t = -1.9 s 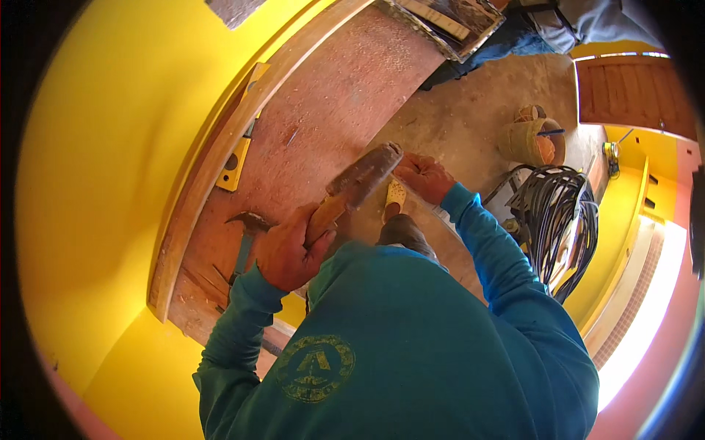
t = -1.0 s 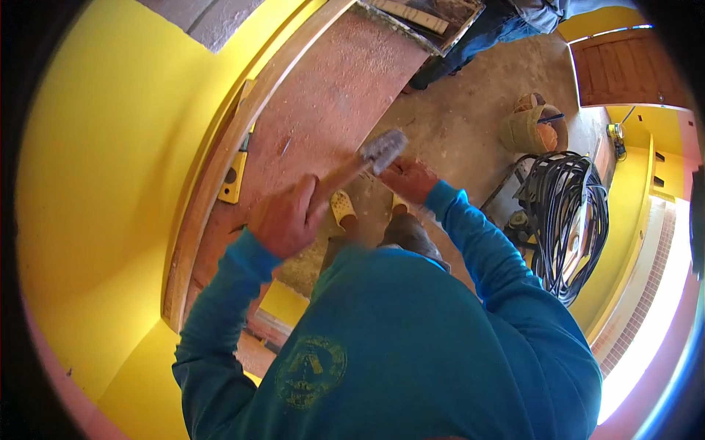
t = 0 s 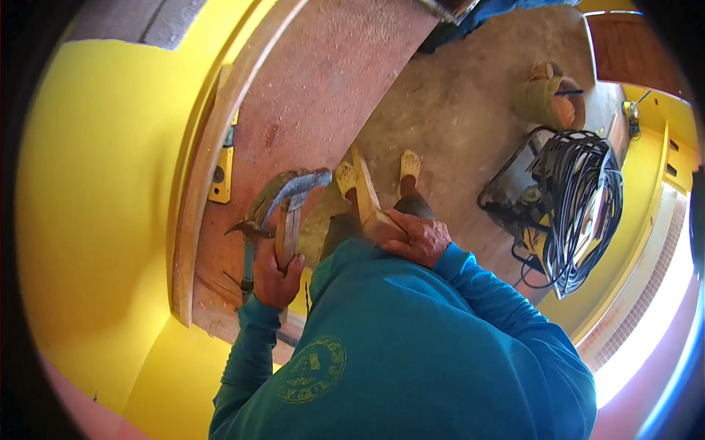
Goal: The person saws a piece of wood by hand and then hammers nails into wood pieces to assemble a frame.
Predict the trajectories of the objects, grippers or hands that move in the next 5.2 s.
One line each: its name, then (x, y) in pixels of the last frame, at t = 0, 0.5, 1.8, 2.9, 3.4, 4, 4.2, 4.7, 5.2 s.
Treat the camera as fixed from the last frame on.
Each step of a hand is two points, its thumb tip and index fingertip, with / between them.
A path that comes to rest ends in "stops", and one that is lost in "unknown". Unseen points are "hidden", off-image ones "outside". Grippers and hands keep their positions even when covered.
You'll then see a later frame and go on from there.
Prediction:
claw hammer with wooden handle: (287, 225) (317, 252) (322, 189) (393, 97) (355, 100) (327, 105) (322, 113) (317, 158) (328, 116)
short wood piece: (386, 229) (387, 236) (388, 186) (448, 189) (480, 186) (454, 174) (454, 167) (423, 136) (422, 150)
long wood piece with protruding nails: (363, 184) (368, 185) hidden (407, 131) (381, 122) (354, 132) (354, 133) (360, 147) (360, 147)
left hand: (299, 252)/(287, 241) (319, 275)/(306, 256) (302, 215)/(303, 195) (413, 132)/(409, 117) (380, 131)/(368, 119) (366, 137)/(353, 139) (365, 136)/(346, 130) (335, 165)/(303, 141) (365, 135)/(339, 124)
right hand: (388, 242)/(391, 209) (390, 253)/(396, 219) (387, 188)/(387, 173) (427, 132)/(420, 119) (468, 146)/(457, 123) (466, 127)/(445, 131) (449, 144)/(439, 146) (406, 109)/(394, 109) (401, 125)/(391, 127)

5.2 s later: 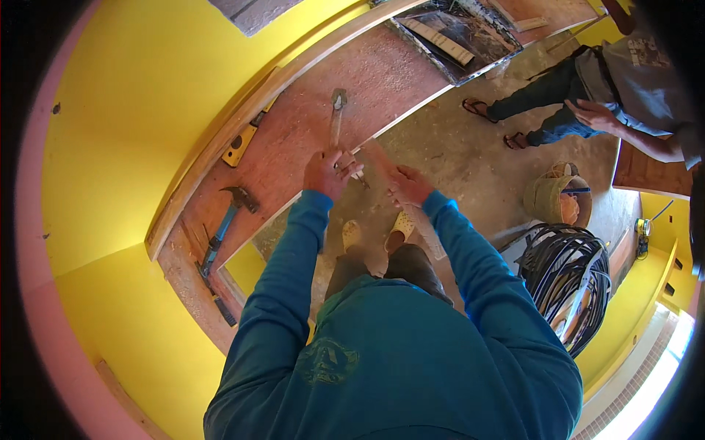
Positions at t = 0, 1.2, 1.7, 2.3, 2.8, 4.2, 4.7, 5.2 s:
claw hammer with wooden handle: (334, 137) (291, 196) (365, 269) (347, 303) (347, 319) outside outside outside
short wood piece: (404, 198) (428, 321) (438, 287) (439, 266) (434, 263) (175, 406) (179, 414) (178, 415)
left hand: (357, 164)/(340, 148) (311, 232)/(309, 209) (367, 289)/(354, 284) (357, 317)/(344, 316) (362, 333)/(351, 332) outside outside outside
right hand: (392, 169)/(386, 170) (427, 298)/(436, 293) (447, 277)/(433, 275) (434, 260)/(434, 259) (431, 271)/(433, 259) (183, 413)/(162, 401) (185, 414)/(169, 408) (186, 413)/(170, 408)

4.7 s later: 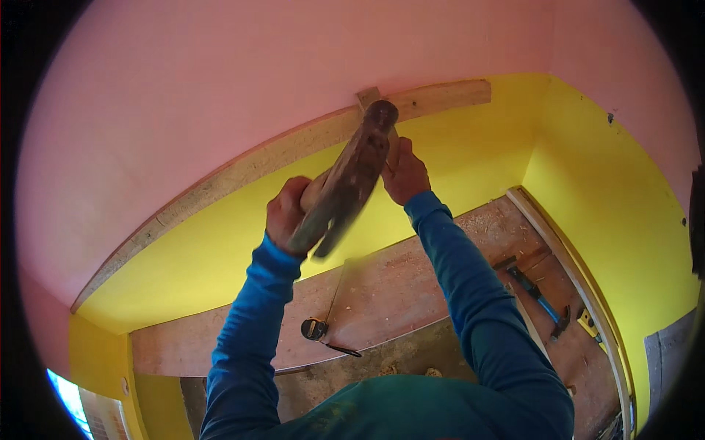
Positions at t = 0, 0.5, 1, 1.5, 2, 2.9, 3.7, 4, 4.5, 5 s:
claw hammer with wooden handle: (325, 192) (321, 150) (351, 277) (376, 312) (399, 356) (436, 383) (440, 389) (448, 390) (439, 388) (421, 387)
short wood piece: (390, 148) (387, 144) (441, 248) (450, 304) (443, 357) (448, 386) (458, 383) (467, 385) (467, 392) (478, 396)
left hand: (330, 192)/(313, 173) (327, 164)/(309, 154) (356, 292)/(339, 291) (383, 325)/(366, 312) (389, 368)/(390, 355) (428, 389)/(431, 384) (426, 405)/(436, 386) (433, 411)/(441, 390) (417, 400)/(431, 384) (391, 403)/(401, 386)
right hand: (388, 159)/(404, 140) (388, 160)/(401, 140) (447, 231)/(437, 230) (452, 304)/(448, 290) (434, 362)/(445, 344) (436, 378)/(447, 385) (438, 384)/(441, 387) (464, 379)/(481, 379) (473, 385)/(482, 386) (484, 402)/(492, 402)

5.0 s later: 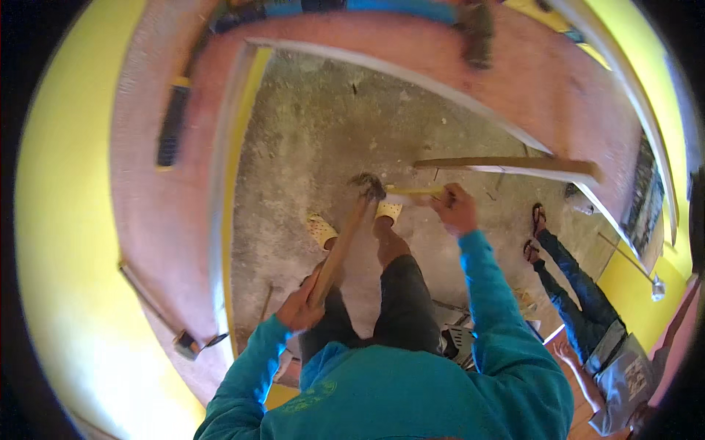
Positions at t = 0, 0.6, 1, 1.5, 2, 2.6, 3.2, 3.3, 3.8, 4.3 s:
claw hammer with wooden handle: (339, 249) (277, 46) outside outside stops
short wood piece: (419, 196) (511, 255) (530, 274) (522, 270) (527, 268) (517, 272) (497, 297) (502, 287) (521, 251) (514, 255)
long wood piece with protruding nails: (507, 166) (507, 166) (507, 166) (505, 159) (521, 165) (522, 177) (494, 175) (502, 169) (527, 156) (528, 161)
left hand: (326, 306)/(318, 272) (259, 109)/(253, 92) (287, 15)/outside (514, 168)/(531, 147) (525, 165)/(538, 167) (531, 189)/(546, 183) (503, 222)/(530, 213) (511, 214)/(536, 204) (524, 176)/(550, 165) (518, 176)/(544, 161)
right hand: (434, 199)/(445, 187) (513, 228)/(534, 203) (550, 227)/(561, 208) (545, 217)/(561, 204) (564, 207)/(566, 190) (552, 213)/(543, 199) (524, 257)/(525, 230) (529, 245)/(530, 219) (541, 208)/(540, 185) (535, 211)/(530, 189)

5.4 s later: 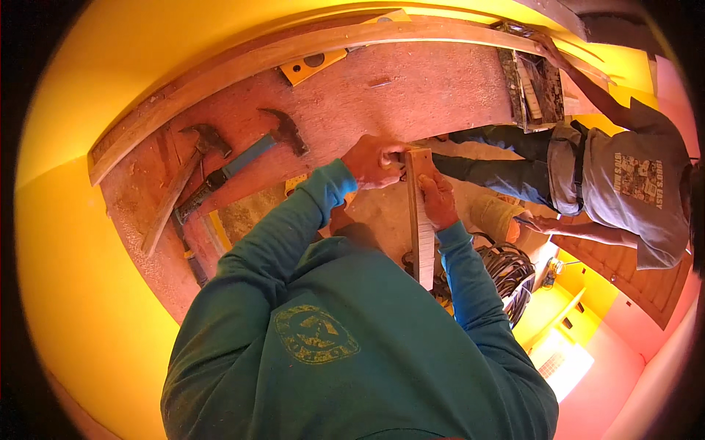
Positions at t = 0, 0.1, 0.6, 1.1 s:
left hand: (407, 167)/(411, 148) (415, 167)/(411, 151) (416, 151)/(403, 152) (411, 143)/(401, 146)
right hand: (423, 174)/(417, 159) (422, 174)/(416, 159) (455, 193)/(453, 190) (402, 186)/(428, 150)

